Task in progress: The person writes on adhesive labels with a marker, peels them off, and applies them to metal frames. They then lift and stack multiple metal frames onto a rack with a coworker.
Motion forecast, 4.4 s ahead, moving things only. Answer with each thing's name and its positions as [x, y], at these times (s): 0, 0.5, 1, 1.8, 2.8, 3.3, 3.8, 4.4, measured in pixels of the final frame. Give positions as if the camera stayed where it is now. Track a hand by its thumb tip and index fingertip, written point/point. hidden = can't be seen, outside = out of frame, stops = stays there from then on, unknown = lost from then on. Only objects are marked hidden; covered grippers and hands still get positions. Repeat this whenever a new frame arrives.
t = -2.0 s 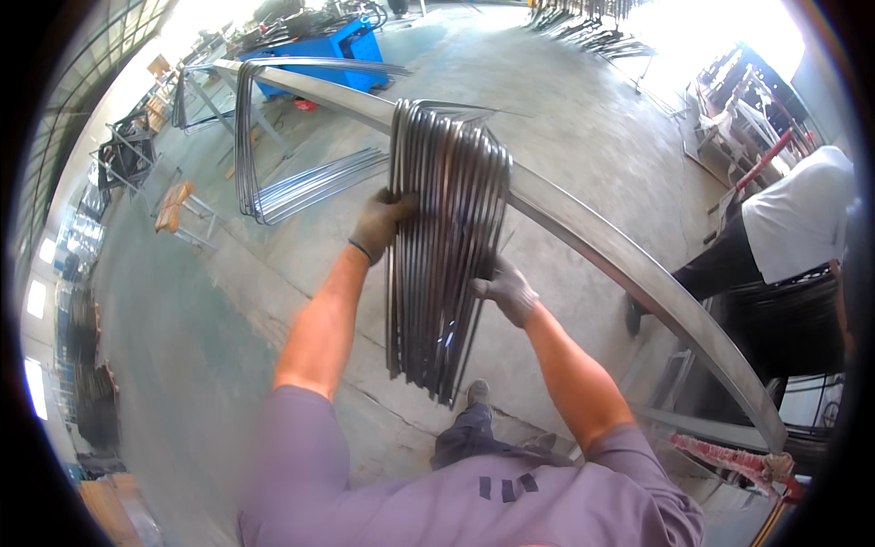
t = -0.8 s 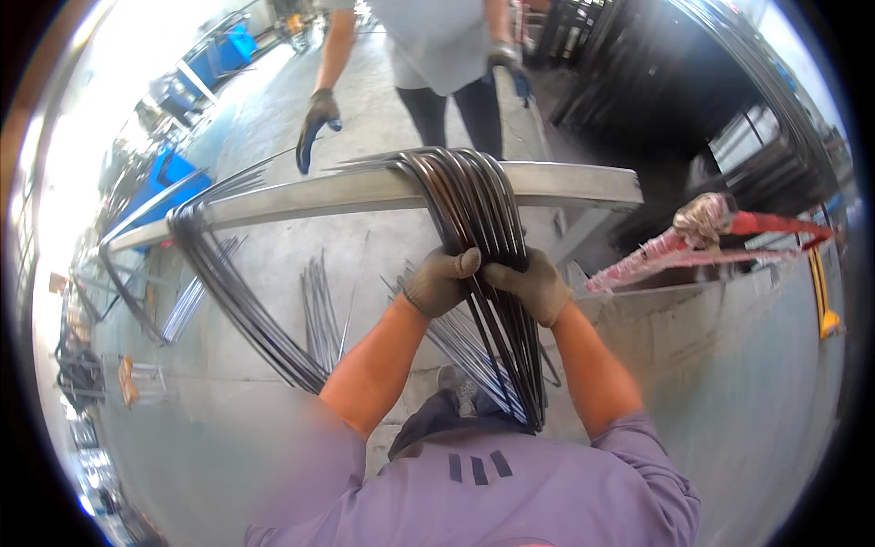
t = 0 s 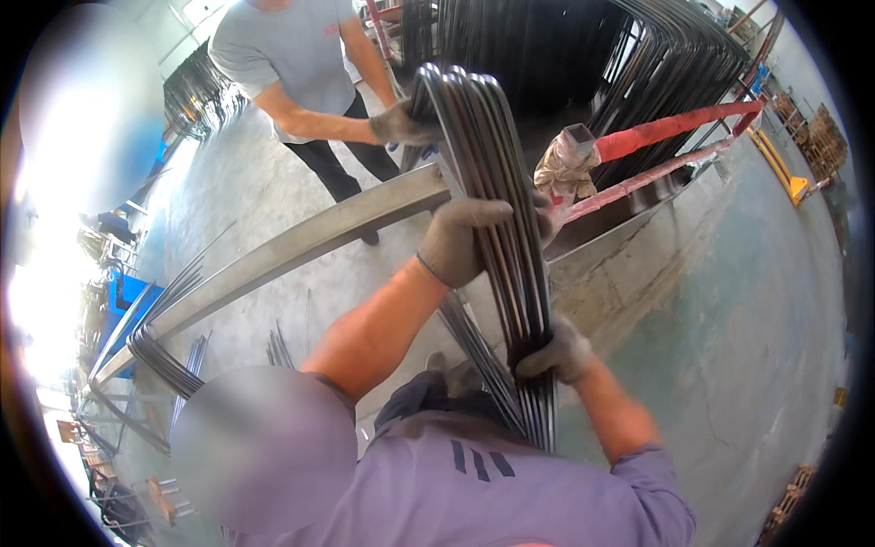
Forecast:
bundle of bent metal frames: [502, 226] [634, 172] [586, 16] outside hidden hidden hidden hidden
bundle of bent metal frames: [165, 366] [165, 366] [165, 366] [175, 361] [232, 365] [311, 329] [410, 293] [566, 234]
left hand: [505, 213]/[536, 195] outside outside [183, 335]/[187, 333] [227, 383]/[247, 358] [301, 361]/[321, 327] [357, 264]/[389, 205] [501, 119]/[550, 81]
right hand: [522, 371]/[512, 332] [630, 414]/[615, 356] [521, 83]/[596, 43] [568, 4]/outside [296, 417]/[299, 389] [417, 435]/[424, 409] [544, 466]/[585, 425] [634, 484]/[657, 450]

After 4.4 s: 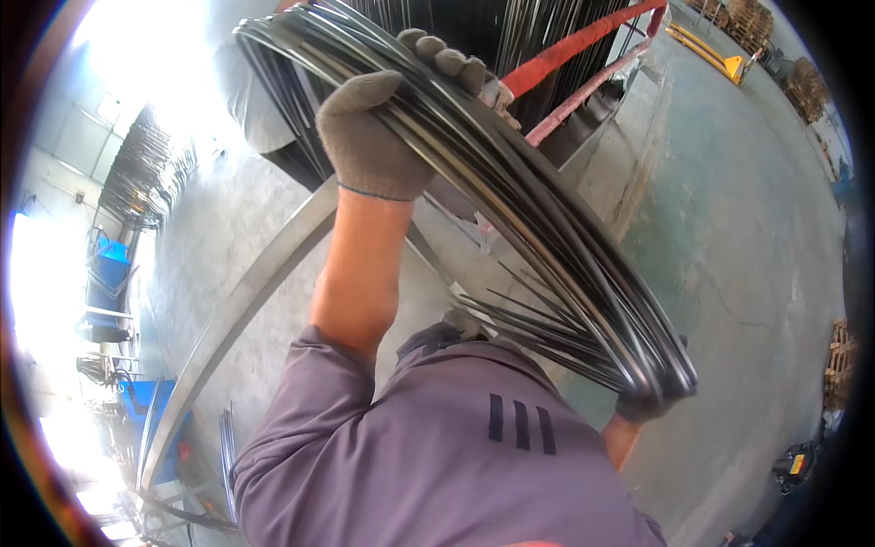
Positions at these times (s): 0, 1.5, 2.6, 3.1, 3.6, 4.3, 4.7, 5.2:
bundle of bent metal frames: [492, 164] outside hidden hidden hidden hidden hidden hidden
left hand: [383, 84]/[418, 38] outside [686, 92]/[685, 92] [689, 64]/[690, 67] [633, 8]/[633, 10] [553, 2]/[551, 5] outside outside
right hand: [670, 387]/[680, 347] [542, 190]/[535, 150] [724, 212]/[725, 215] [719, 119]/[720, 123] [683, 76]/[683, 78] outside outside outside

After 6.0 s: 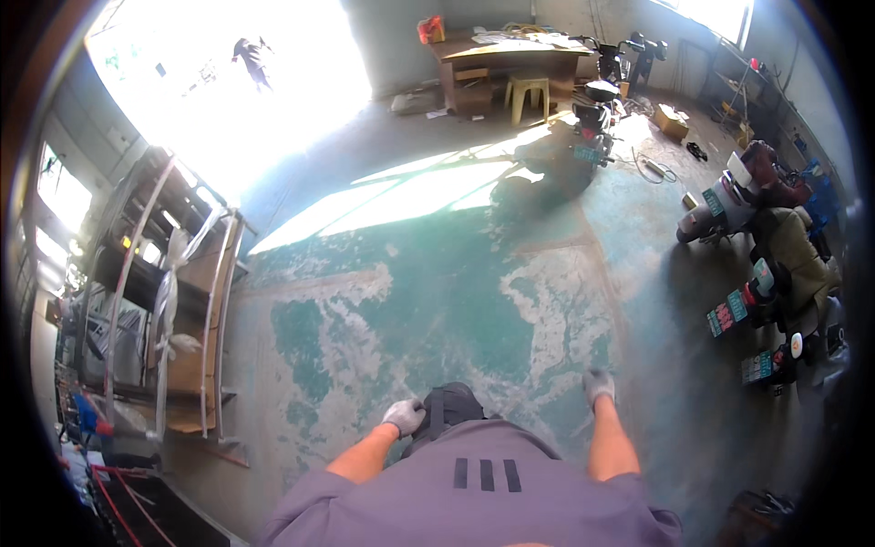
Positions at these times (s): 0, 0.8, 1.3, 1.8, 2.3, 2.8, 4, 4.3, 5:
left hand: [421, 408]/[420, 405] [469, 125]/[468, 130] [489, 65]/[488, 67] [496, 48]/[492, 47] [495, 49]/[489, 47] [496, 50]/[490, 46] stops
right hand: [584, 380]/[587, 378] [578, 205]/[577, 209] [534, 55]/[537, 59] [515, 49]/[525, 53] [511, 44]/[507, 39] [512, 41]/[510, 39] [508, 47]/[506, 46] stops

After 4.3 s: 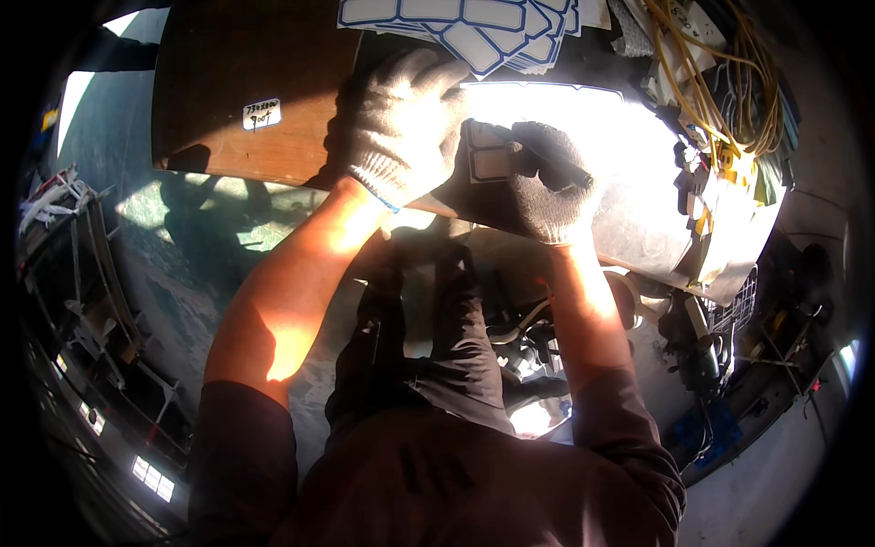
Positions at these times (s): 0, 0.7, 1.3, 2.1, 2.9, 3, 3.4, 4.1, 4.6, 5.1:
black marker: [552, 161] [556, 162] [562, 161] [565, 158] [581, 161] [578, 162] [556, 168] [559, 171] [571, 170] [575, 171]
right hand: [509, 157]/[520, 126] [515, 158]/[521, 132] [520, 152]/[528, 129] [527, 145]/[536, 129] [534, 144]/[545, 131] [529, 146]/[541, 130] [521, 161]/[524, 141] [527, 162]/[530, 142] [526, 157]/[532, 141] [535, 150]/[543, 138]

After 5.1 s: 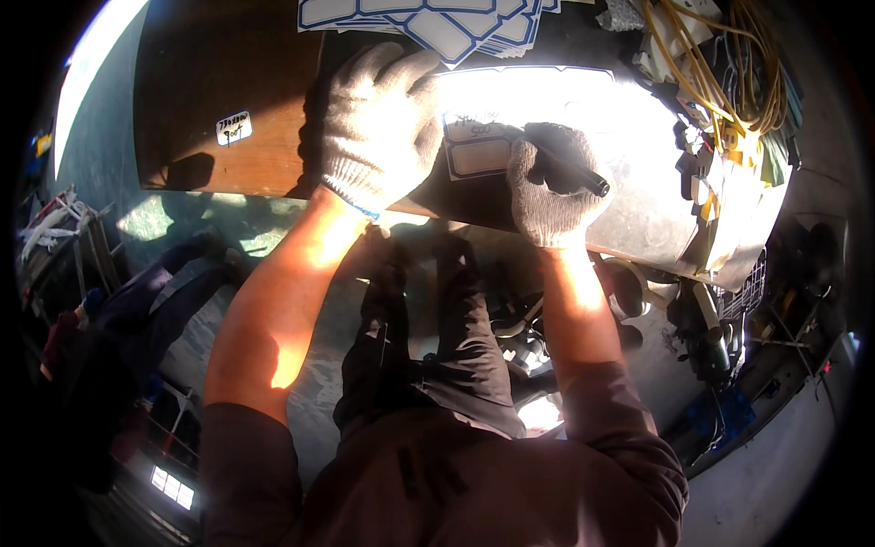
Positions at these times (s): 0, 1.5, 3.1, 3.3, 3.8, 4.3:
sheet of adhesive labels: [511, 115] [521, 159] [157, 434] [159, 430] [181, 450] [187, 459]
black marker: [565, 163] [586, 2] hidden hidden hidden hidden
left hand: [431, 109]/[444, 75] [428, 127]/[409, 90] [170, 440]/[173, 424] [167, 430]/[169, 417] [182, 446]/[182, 438] [188, 458]/[188, 452]
right hand: [522, 141]/[530, 127] [538, 116]/[534, 104] [177, 442]/[169, 438] [168, 433]/[164, 431] [179, 447]/[178, 440] [186, 456]/[186, 451]

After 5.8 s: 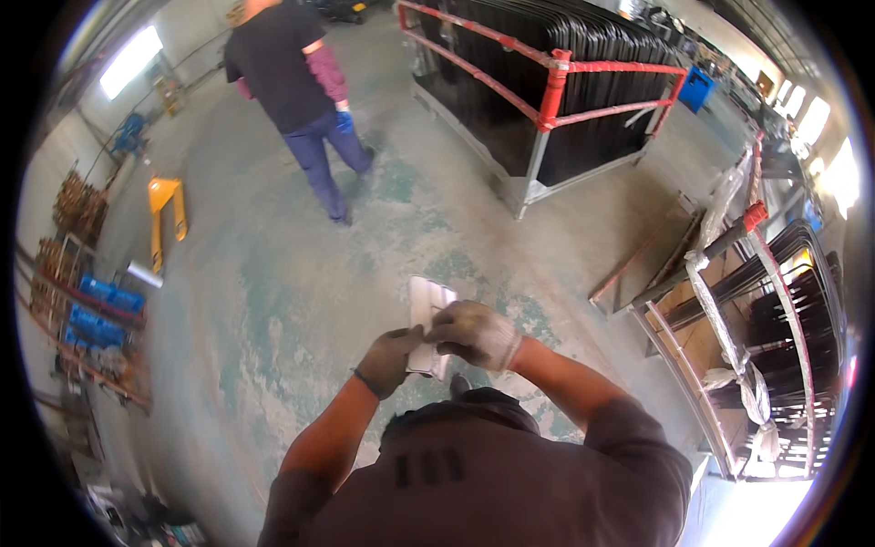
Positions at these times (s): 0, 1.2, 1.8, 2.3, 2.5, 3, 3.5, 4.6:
sheet of adhesive labels: [431, 323] [380, 110] [378, 88] [380, 94] [378, 94] [376, 95] stops
handwritten adhesive label: [437, 325] [447, 38] [454, 39] [449, 43] [447, 44] [455, 41] [464, 35] [462, 31]
left hand: [420, 329]/[434, 339] [373, 106]/[378, 114] [374, 85]/[377, 92] [378, 90]/[380, 97] [375, 90]/[378, 98] [374, 92]/[375, 99] stops
right hand: [446, 354]/[435, 341] [451, 39]/[455, 38] [455, 39]/[461, 39] [449, 43]/[456, 43] [449, 44]/[454, 43] [455, 41]/[461, 40] [463, 36]/[470, 34] [461, 34]/[471, 27]

